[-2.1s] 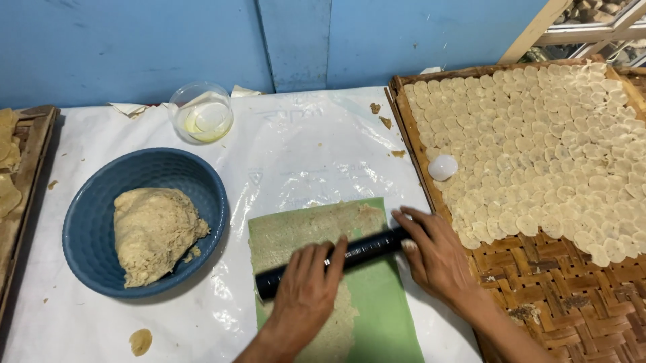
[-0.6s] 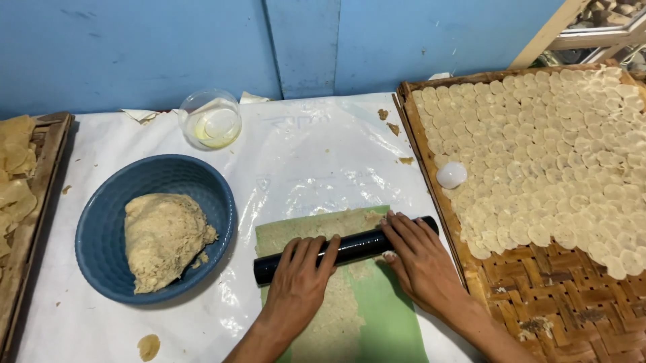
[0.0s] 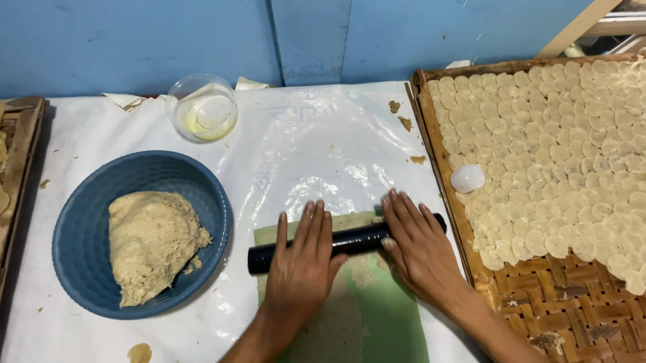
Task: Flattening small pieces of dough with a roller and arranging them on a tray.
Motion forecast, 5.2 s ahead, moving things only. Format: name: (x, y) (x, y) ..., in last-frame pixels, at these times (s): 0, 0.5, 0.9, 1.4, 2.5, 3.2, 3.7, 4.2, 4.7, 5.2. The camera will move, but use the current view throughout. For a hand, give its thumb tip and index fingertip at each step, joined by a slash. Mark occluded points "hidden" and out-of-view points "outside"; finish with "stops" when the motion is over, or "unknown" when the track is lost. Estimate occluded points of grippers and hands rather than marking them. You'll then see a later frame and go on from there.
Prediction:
black rolling pin: (346, 242) (340, 221) (332, 202) (334, 180) (337, 181) (350, 225) (349, 248) (347, 240) (343, 218) (342, 200)
left hand: (347, 251)/(326, 212) (340, 200)/(321, 173) (339, 212)/(333, 186) (327, 163)/(316, 168) (335, 167)/(316, 174) (352, 240)/(348, 205) (354, 272)/(353, 232) (341, 263)/(355, 229) (365, 225)/(343, 186) (344, 210)/(341, 184)
right hand: (382, 237)/(380, 199) (373, 186)/(371, 160) (365, 147)/(368, 126) (402, 177)/(391, 161) (400, 226)/(397, 222) (426, 217)/(419, 204) (402, 240)/(407, 198) (396, 228)/(397, 192) (385, 179)/(383, 150) (406, 131)/(397, 119)

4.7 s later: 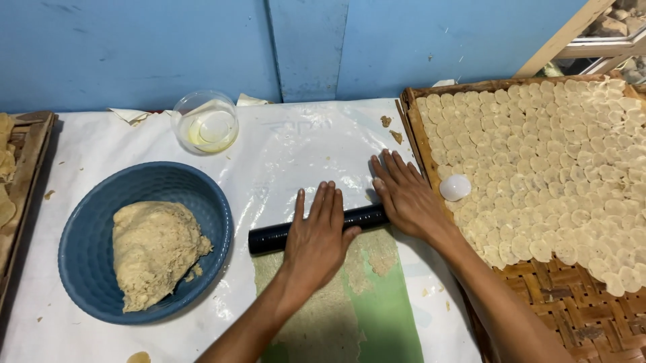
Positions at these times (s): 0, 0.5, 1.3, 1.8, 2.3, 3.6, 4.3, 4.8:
black rolling pin: (338, 223) (336, 205) (330, 190) (329, 191) (330, 198) (344, 292) (338, 254) (348, 288)
left hand: (359, 228)/(337, 192) (339, 214)/(335, 191) (325, 171)/(312, 184) (324, 174)/(310, 187) (336, 215)/(326, 184) (351, 327)/(340, 293) (351, 251)/(331, 219) (355, 325)/(341, 282)
right hand: (376, 184)/(373, 158) (393, 139)/(385, 129) (385, 195)/(380, 191) (375, 254)/(373, 246) (378, 265)/(366, 241) (406, 322)/(409, 271) (378, 214)/(382, 186) (396, 297)/(402, 254)

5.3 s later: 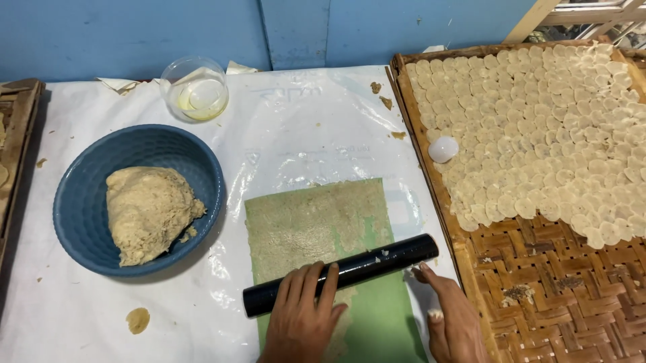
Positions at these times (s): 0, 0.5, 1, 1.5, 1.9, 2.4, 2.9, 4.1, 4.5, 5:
black rolling pin: (340, 274) (349, 312) (351, 318) (349, 315) (351, 317) (334, 265) (329, 218) (330, 203) (326, 218) (340, 266)
left hand: (345, 302)/(334, 268) (358, 323)/(340, 294) (360, 332)/(347, 299) (358, 330)/(345, 298) (362, 330)/(345, 299) (343, 280)/(337, 247) (341, 219)/(324, 185) (328, 217)/(326, 184) (340, 256)/(323, 218) (343, 279)/(335, 246)
right hand: (435, 309)/(420, 270) (414, 280)/(410, 253) (386, 271)/(386, 250) (379, 229)/(376, 218) (373, 223)/(366, 211) (393, 202)/(387, 186) (379, 178)/(379, 150) (379, 168)/(383, 147) (373, 203)/(377, 166) (415, 255)/(411, 222)

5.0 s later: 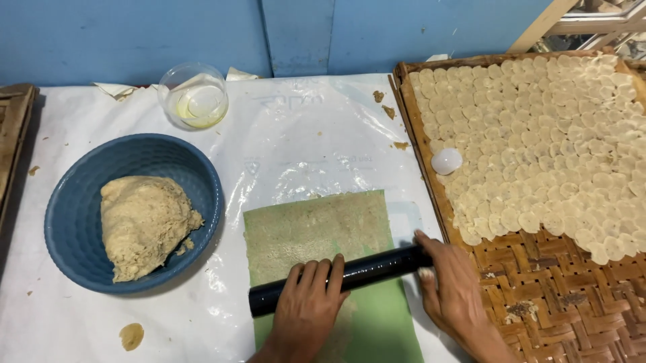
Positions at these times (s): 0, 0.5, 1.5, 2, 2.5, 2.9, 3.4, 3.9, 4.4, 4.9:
black rolling pin: (345, 276) (337, 218) (333, 225) (336, 233) (353, 278) (308, 217) (309, 205) (297, 199) (301, 198) (304, 193)
green mat with flattened dough: (329, 282) (329, 282) (329, 282) (329, 282) (329, 282) (324, 258) (310, 244) stops
left hand: (348, 289)/(340, 255) (347, 223)/(328, 190) (337, 237)/(328, 210) (355, 269)/(328, 223) (346, 293)/(335, 260) (300, 236)/(294, 204) (270, 207)/(266, 186) (254, 199)/(248, 181) (273, 203)/(267, 183) (291, 211)/(286, 215)
right hand: (423, 267)/(419, 233) (379, 183)/(386, 155) (380, 179)/(383, 157) (381, 222)/(385, 182) (382, 336)/(364, 325) (366, 323)/(354, 299) (182, 233)/(168, 206) (166, 199)/(188, 181) (177, 189)/(190, 179) (174, 191)/(177, 176)

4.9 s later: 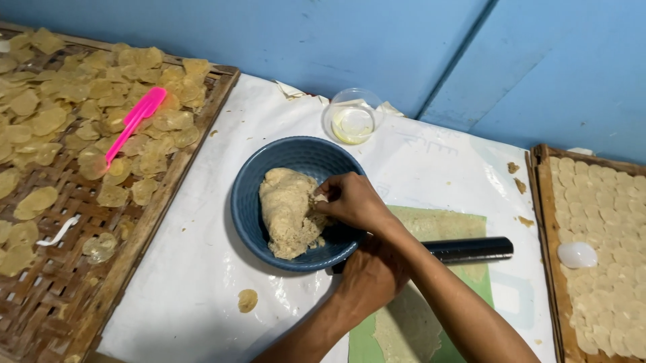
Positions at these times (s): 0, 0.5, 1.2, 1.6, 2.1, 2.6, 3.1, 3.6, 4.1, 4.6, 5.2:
black rolling pin: (424, 254) (409, 248) (408, 243) (407, 243) (407, 244) (408, 246) (416, 251) (433, 268) (429, 254) (428, 256) (433, 271)
small pinch of dough: (319, 200) (471, 215) (445, 271) (449, 272) (446, 271) (442, 271) (447, 276) (448, 282) (450, 287) stops
left hand: (407, 267)/(397, 268) (406, 268)/(397, 241) (404, 259)/(390, 236) (403, 259)/(390, 236) (403, 261)/(390, 236) (404, 262)/(390, 238) (407, 266)/(398, 238) (420, 282)/(423, 250) (431, 249)/(416, 219) (434, 252)/(412, 215) (381, 276)/(419, 253)
right hand: (318, 211)/(321, 198) (464, 237)/(465, 205) (444, 279)/(444, 267) (456, 276)/(447, 266) (450, 276)/(455, 266) (449, 275)/(445, 271) (460, 288)/(451, 274) (489, 245)/(490, 227) (458, 211)/(469, 187) (459, 219)/(475, 191) outside/(451, 329)

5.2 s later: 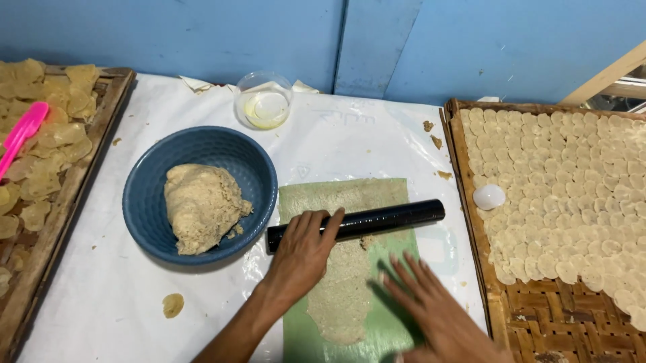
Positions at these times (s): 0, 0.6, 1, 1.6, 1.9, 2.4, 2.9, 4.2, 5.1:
black rolling pin: (355, 224) (349, 198) (347, 198) (350, 203) (358, 231) (355, 221) (360, 232) (364, 218) (366, 251)
left hand: (308, 240)/(340, 210) (330, 217)/(330, 192) (327, 215)/(328, 193) (326, 219)/(330, 195) (322, 246)/(343, 215) (348, 215)/(337, 190) (351, 247)/(331, 210) (340, 199)/(323, 176) (340, 270)/(339, 241)
right hand: (393, 344)/(375, 273) (382, 247)/(374, 243) (381, 243)/(377, 230) (396, 242)/(393, 216) (401, 212)/(406, 190) (372, 178)/(380, 149) (381, 208)/(392, 171) (371, 183)/(387, 147) (378, 228)/(388, 192)

